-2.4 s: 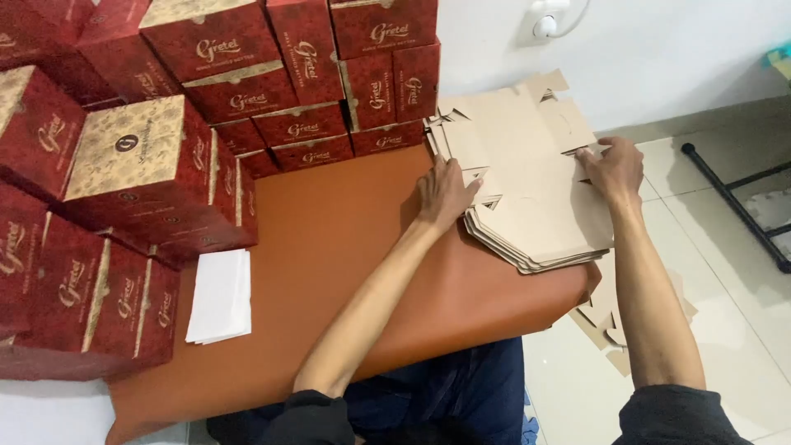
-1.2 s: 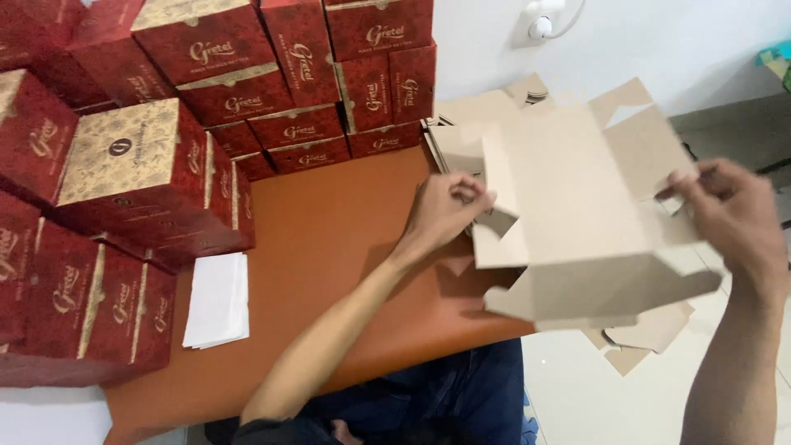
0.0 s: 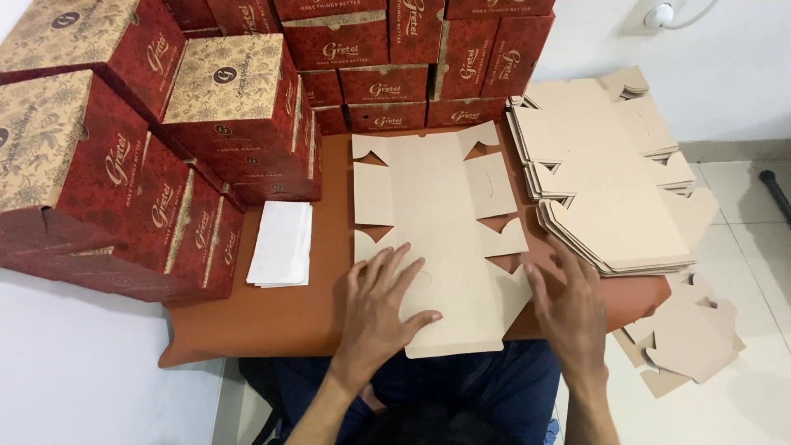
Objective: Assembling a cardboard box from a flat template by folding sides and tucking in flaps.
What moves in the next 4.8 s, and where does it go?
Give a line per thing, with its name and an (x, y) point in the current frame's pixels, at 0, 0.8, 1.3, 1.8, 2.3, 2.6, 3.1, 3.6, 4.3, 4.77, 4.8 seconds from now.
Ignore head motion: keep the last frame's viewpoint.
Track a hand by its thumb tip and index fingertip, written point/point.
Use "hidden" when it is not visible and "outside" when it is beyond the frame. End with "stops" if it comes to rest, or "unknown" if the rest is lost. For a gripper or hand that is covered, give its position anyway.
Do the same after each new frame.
left hand: (443, 313)/(422, 261) (441, 311)/(423, 268) (411, 305)/(390, 270) (445, 342)/(416, 287) (450, 340)/(434, 293) (441, 341)/(427, 299) (407, 319)/(392, 275) (380, 318)/(378, 297) (420, 328)/(406, 316) (417, 320)/(413, 294) (415, 319)/(413, 293)
right hand: (527, 268)/(548, 239) (463, 323)/(458, 284) (470, 312)/(458, 287) (470, 311)/(458, 286) (471, 311)/(457, 289) (465, 313)/(451, 291) (448, 329)/(449, 270) (489, 309)/(489, 280) (444, 326)/(463, 313) (475, 279)/(498, 246) (475, 275)/(500, 241)

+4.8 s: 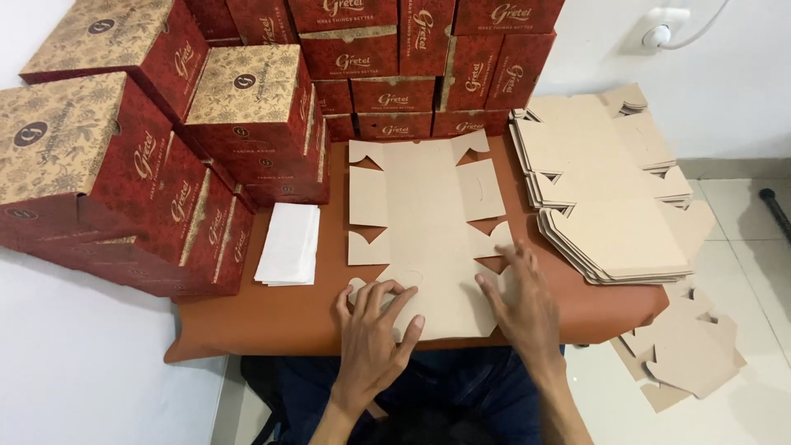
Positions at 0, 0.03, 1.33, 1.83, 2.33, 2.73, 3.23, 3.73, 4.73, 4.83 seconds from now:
left hand: (420, 316)/(416, 293) (418, 315)/(417, 292) (387, 268)/(363, 236) (449, 282)/(424, 247) (431, 271)/(415, 224) (380, 252)/(379, 229) (394, 277)/(391, 253) (378, 334)/(400, 285) (385, 193)/(371, 167) (384, 194)/(373, 168)
right hand: (477, 280)/(499, 248) (477, 276)/(502, 243) (444, 272)/(446, 237) (441, 270)/(444, 240) (444, 266)/(450, 221) (496, 248)/(492, 215) (487, 278)/(476, 247) (492, 330)/(476, 280) (473, 178)/(484, 155) (467, 179)/(477, 158)

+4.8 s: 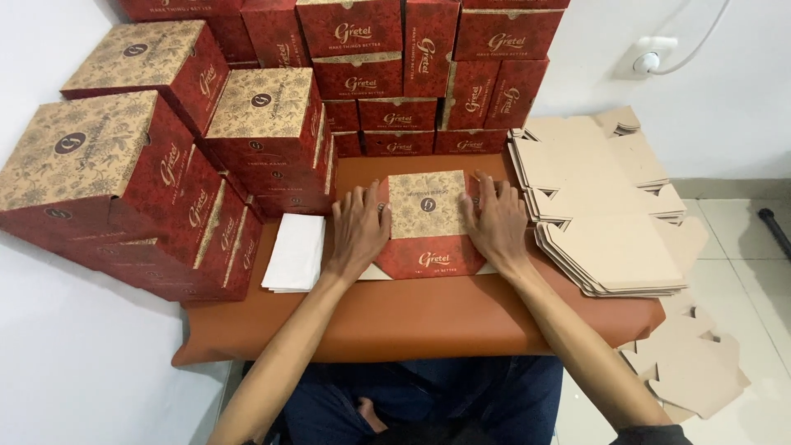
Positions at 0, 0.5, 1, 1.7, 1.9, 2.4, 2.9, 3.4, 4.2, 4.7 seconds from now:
flat cardboard box template with red printed side: (429, 235) (426, 239) (423, 238) (423, 238) (423, 238) (425, 235) (423, 223) (420, 221) (418, 225) (419, 227)
left hand: (387, 207)/(377, 183) (394, 217)/(378, 192) (391, 217)/(374, 193) (398, 220)/(380, 191) (403, 233)/(376, 192) (400, 241)/(374, 171) (379, 224)/(378, 195) (363, 251)/(398, 230) (442, 257)/(430, 225) (450, 266)/(433, 230)
right hand: (466, 195)/(475, 175) (440, 222)/(463, 189) (438, 218)/(454, 193) (438, 220)/(453, 192) (441, 224)/(454, 193) (454, 241)/(461, 173) (465, 220)/(464, 206) (482, 230)/(440, 230) (444, 235)/(448, 233) (439, 206)/(423, 192)

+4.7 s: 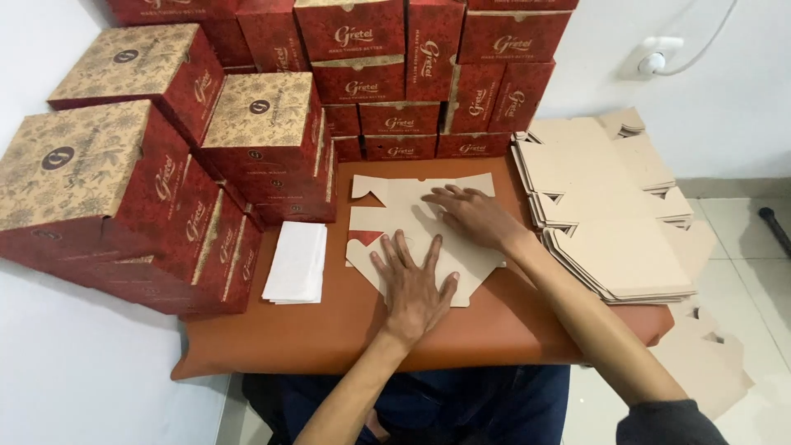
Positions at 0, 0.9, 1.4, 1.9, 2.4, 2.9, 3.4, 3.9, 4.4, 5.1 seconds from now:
left hand: (455, 275)/(437, 238) (428, 288)/(414, 254) (418, 270)/(415, 236) (392, 219)/(411, 198) (377, 205)/(409, 167) (437, 304)/(437, 268) (416, 306)/(426, 268) (369, 293)/(373, 283) (358, 296)/(364, 272) (365, 306)/(346, 285)
right hand: (442, 213)/(425, 199) (477, 257)/(467, 246) (456, 325)/(447, 298) (436, 341)/(427, 310) (434, 343)/(427, 308) (503, 307)/(515, 279) (455, 326)/(455, 300) (456, 324)/(455, 304) (455, 323)/(453, 301) (456, 316)/(456, 295)

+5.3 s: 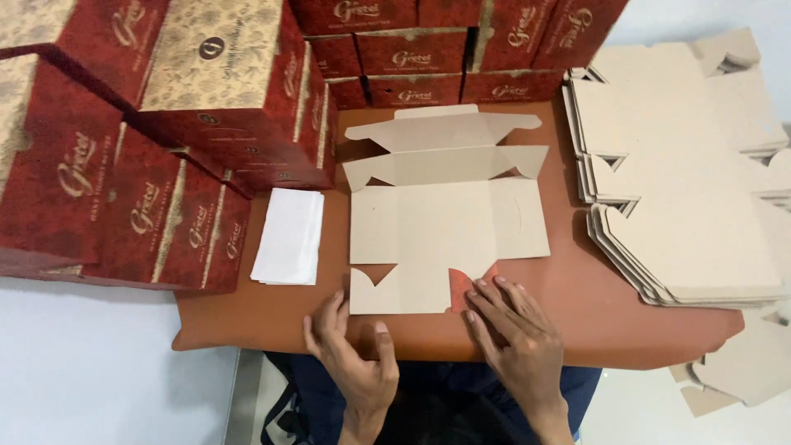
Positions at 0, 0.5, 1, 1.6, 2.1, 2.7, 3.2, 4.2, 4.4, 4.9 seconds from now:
flat cardboard box template with red printed side: (445, 204) (446, 206) (444, 209) (438, 213) (444, 212) (443, 227) (442, 220) (440, 217) (440, 219) (442, 230)
left hand: (382, 324)/(342, 297) (429, 320)/(420, 284) (429, 320)/(417, 287) (371, 305)/(341, 273) (449, 353)/(442, 278) (436, 320)/(415, 320) (440, 268)/(446, 227) (440, 285)/(435, 235) (440, 288)/(435, 238) (435, 324)/(435, 305)
right hand: (469, 311)/(472, 292) (471, 312)/(473, 292) (467, 321)/(469, 288) (522, 298)/(545, 259) (452, 346)/(464, 262) (474, 333)/(469, 294) (471, 263)/(468, 237) (451, 282)/(455, 241) (454, 283)/(459, 243) (476, 319)/(485, 317)

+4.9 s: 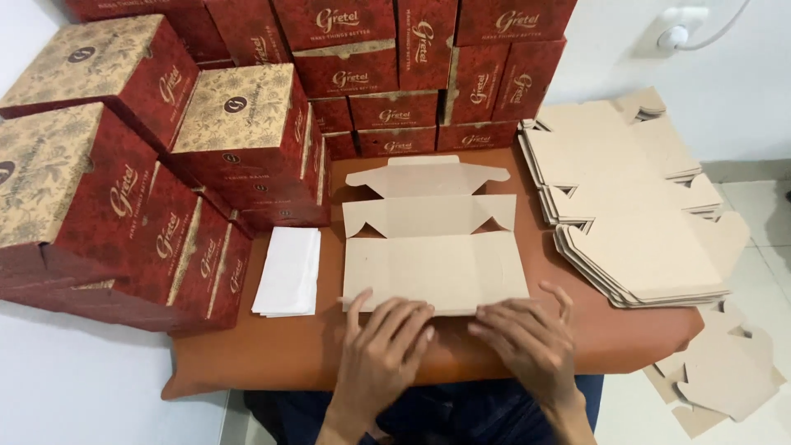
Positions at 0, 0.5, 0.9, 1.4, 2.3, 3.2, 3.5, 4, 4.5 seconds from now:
left hand: (432, 327)/(430, 311) (441, 352)/(428, 309) (441, 348)/(430, 306) (443, 351)/(432, 307) (366, 267)/(356, 236) (354, 239)/(354, 216) (371, 254)/(382, 236) (422, 307)/(419, 267) (416, 310)/(409, 264)
right hand: (469, 323)/(476, 319) (494, 273)/(490, 252) (483, 255)/(497, 216) (446, 294)/(470, 229) (429, 314)/(439, 262) (428, 315)/(439, 261) (426, 315)/(439, 260) (441, 304)/(439, 262) (458, 287)/(453, 240)

